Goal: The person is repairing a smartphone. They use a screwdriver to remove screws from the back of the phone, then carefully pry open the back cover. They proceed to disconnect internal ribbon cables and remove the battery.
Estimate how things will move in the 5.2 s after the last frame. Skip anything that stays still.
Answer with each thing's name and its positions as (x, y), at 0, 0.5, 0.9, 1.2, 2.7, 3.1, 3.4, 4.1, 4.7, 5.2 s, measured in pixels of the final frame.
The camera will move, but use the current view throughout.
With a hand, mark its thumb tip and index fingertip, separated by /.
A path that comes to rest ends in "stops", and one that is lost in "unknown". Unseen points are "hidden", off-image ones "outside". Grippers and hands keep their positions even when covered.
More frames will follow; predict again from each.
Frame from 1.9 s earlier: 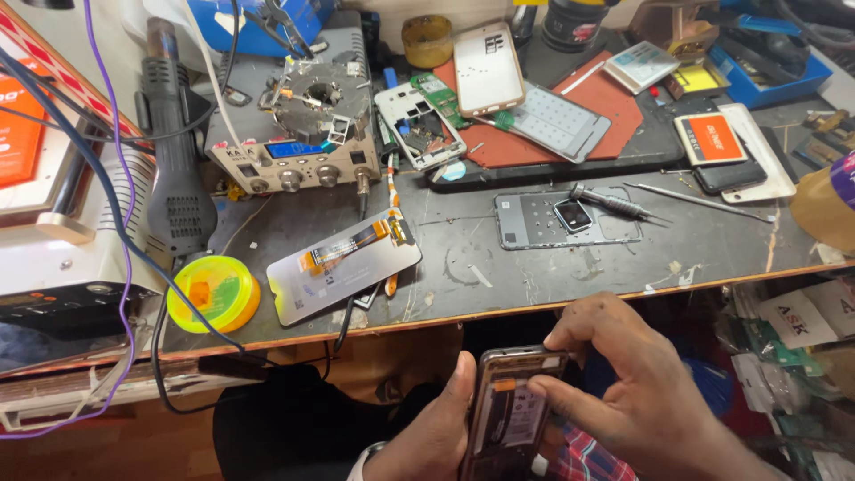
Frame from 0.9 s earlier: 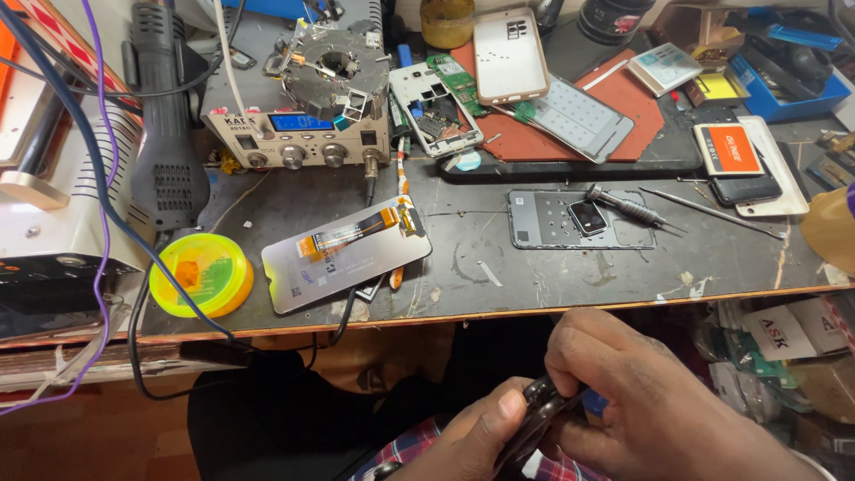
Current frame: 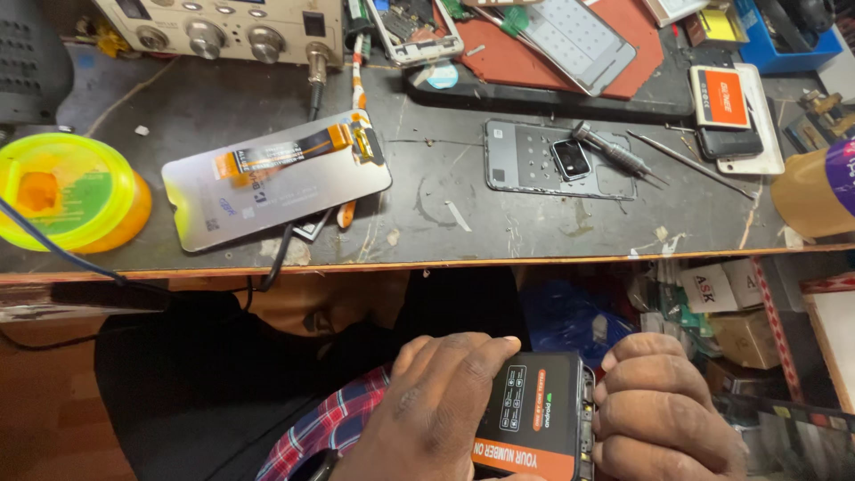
black smartphone with printed screen film and open back: (514, 417) (541, 394) (507, 398) (508, 405) (512, 409) (505, 423) (507, 434) (510, 430) (463, 389) (453, 329)
left hand: (539, 468)/(506, 345) (519, 425)/(539, 368) (485, 367)/(545, 375) (486, 378)/(534, 413) (517, 433)/(514, 377) (482, 429)/(493, 411) (510, 428)/(498, 416) (501, 410)/(489, 409) (415, 353)/(462, 346) (397, 260)/(452, 276)
right hand: (574, 461)/(600, 444) (537, 412)/(602, 408) (543, 418)/(581, 367) (530, 413)/(509, 355) (537, 405)/(536, 384) (540, 426)/(541, 393) (541, 435)/(543, 415) (572, 413)/(570, 391) (522, 367)/(502, 353) (501, 331)/(493, 326)

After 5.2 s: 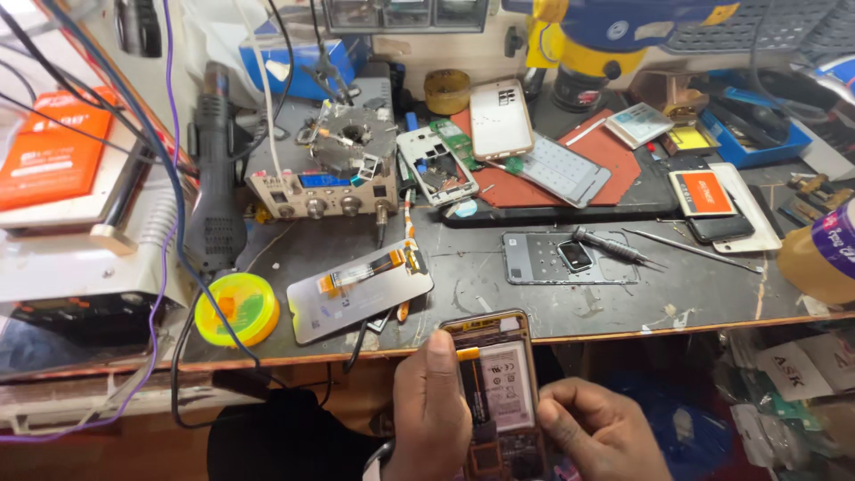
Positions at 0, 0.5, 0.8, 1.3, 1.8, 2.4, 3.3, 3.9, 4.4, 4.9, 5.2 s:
black smartphone with printed screen film and open back: (494, 404) (535, 425) (563, 375) (533, 476) outside (519, 480) (518, 381) (526, 387) (533, 390) (527, 382) (533, 376)
left hand: (440, 341)/(485, 354) (542, 430)/(529, 393) (557, 405)/(533, 365) outside outside (491, 446)/(497, 407) (472, 377)/(472, 358) (492, 382)/(484, 361) (501, 379)/(490, 358) (477, 366)/(466, 348) (492, 368)/(480, 343)
right hand: (543, 409)/(537, 406) (562, 417)/(548, 391) (626, 338)/(602, 319) (549, 470)/(544, 456) outside (579, 427)/(548, 406) (571, 392)/(578, 361) (568, 393)/(579, 365) (558, 397)/(570, 368) (604, 391)/(611, 363) (598, 409)/(596, 343)

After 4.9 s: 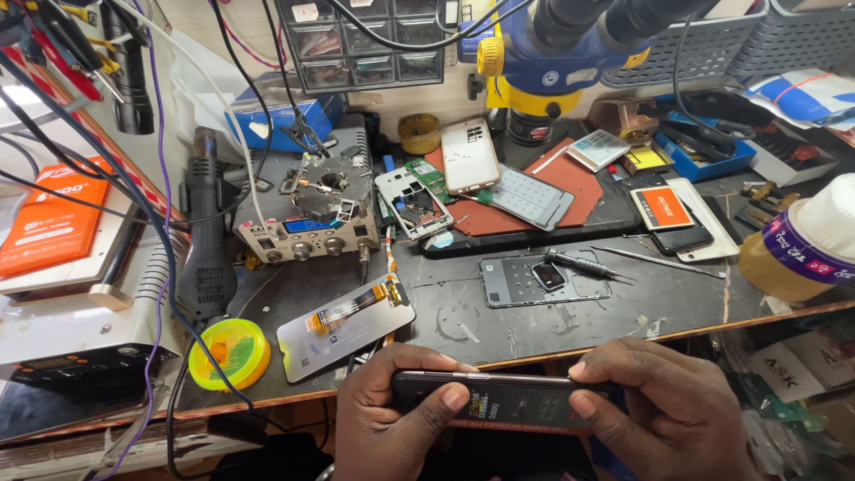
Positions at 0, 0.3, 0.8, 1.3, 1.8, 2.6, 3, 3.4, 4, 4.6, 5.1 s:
black smartphone with printed screen film and open back: (508, 401) (511, 394) (523, 336) (527, 349) (512, 336) (498, 270) (488, 267) (493, 262) (493, 266) (488, 263) (463, 260)
left hand: (458, 389)/(448, 373) (471, 389)/(459, 367) (447, 344)/(451, 325) (479, 373)/(463, 338) (471, 357)/(437, 278) (477, 283)/(462, 232) (479, 294)/(459, 241) (477, 299)/(454, 239) (485, 301)/(455, 242) (441, 271)/(503, 257) (418, 262)/(485, 243)
right hand: (580, 404)/(585, 375) (577, 421)/(569, 358) (589, 342)/(569, 318) (590, 341)/(566, 318) (560, 326)/(530, 330) (531, 302)/(506, 280) (519, 309)/(499, 261) (515, 336)/(516, 244) (521, 340)/(513, 247) (522, 337)/(512, 250) (543, 297)/(530, 264)

